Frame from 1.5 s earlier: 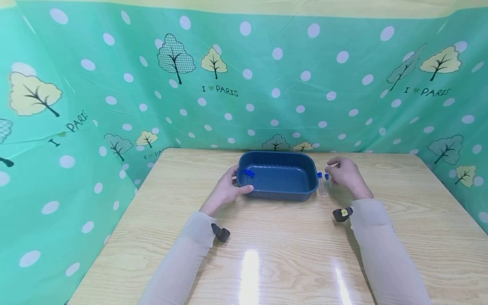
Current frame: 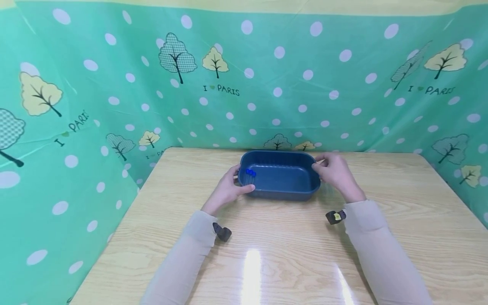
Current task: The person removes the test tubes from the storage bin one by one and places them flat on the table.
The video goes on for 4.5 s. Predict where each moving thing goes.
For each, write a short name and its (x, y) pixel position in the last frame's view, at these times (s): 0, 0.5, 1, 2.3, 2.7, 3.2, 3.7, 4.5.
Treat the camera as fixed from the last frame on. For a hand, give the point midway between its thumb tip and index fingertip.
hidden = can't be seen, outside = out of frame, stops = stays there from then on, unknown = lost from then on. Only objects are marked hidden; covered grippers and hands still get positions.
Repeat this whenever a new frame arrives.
right hand: (314, 162) (308, 162) (300, 165) (274, 171) (269, 172) (263, 171) (256, 171) (250, 175)

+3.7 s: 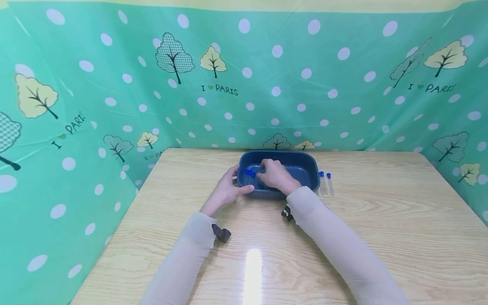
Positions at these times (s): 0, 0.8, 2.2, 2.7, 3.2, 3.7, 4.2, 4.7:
clear test tube with blue cap: (253, 180) (253, 180) (252, 178) (253, 178) (256, 176) (261, 172) (266, 170) (271, 168)
right hand: (256, 171) (249, 176) (246, 179) (249, 175) (251, 171) (253, 167) (259, 166) (265, 164)

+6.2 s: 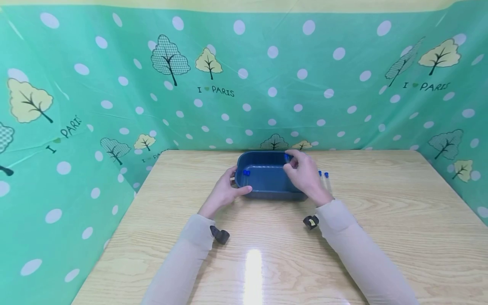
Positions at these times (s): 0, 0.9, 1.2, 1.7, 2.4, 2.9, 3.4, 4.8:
clear test tube with blue cap: (291, 164) (305, 161) (309, 160) (316, 160) (324, 162) (327, 163) (330, 165) (332, 174)
right hand: (285, 158) (301, 155) (306, 154) (314, 154) (321, 155) (324, 157) (327, 158) (330, 167)

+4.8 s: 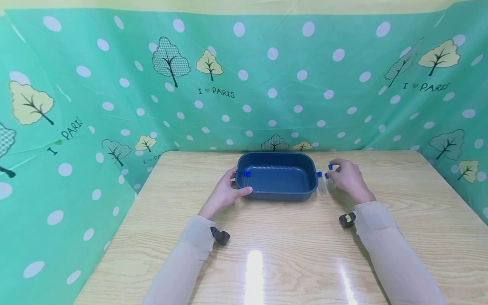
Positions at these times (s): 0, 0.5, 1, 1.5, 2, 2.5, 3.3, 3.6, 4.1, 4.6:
clear test tube with blue cap: (332, 175) (335, 179) (335, 183) stops
right hand: (330, 167) (331, 172) (332, 175) (333, 176) (333, 177) (333, 176) (332, 175) (332, 175) (331, 172) (325, 170)

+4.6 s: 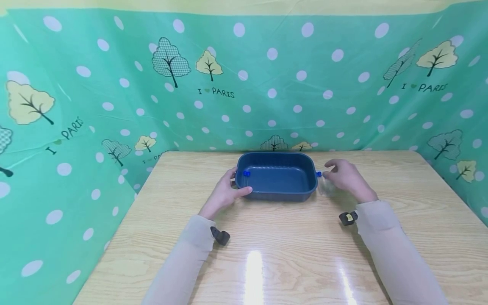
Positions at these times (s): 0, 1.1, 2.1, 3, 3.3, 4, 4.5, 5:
right hand: (324, 169) (317, 167) (297, 167) (277, 171) (271, 173) (261, 173) (253, 174) (248, 175)

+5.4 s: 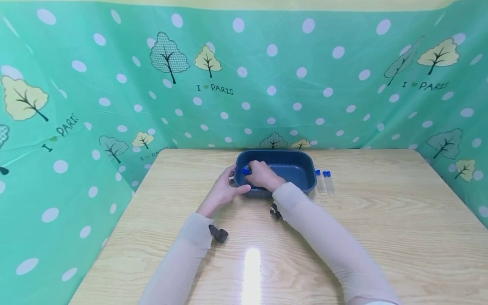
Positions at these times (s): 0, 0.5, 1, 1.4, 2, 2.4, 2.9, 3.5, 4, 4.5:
clear test tube with blue cap: (247, 178) (247, 177) (247, 177) (247, 177) (247, 176) (248, 174) (250, 171) (254, 170) (260, 168) (268, 167)
right hand: (244, 174) (241, 175) (242, 177) (242, 177) (242, 175) (242, 170) (244, 167) (246, 166) (254, 165) (263, 164)

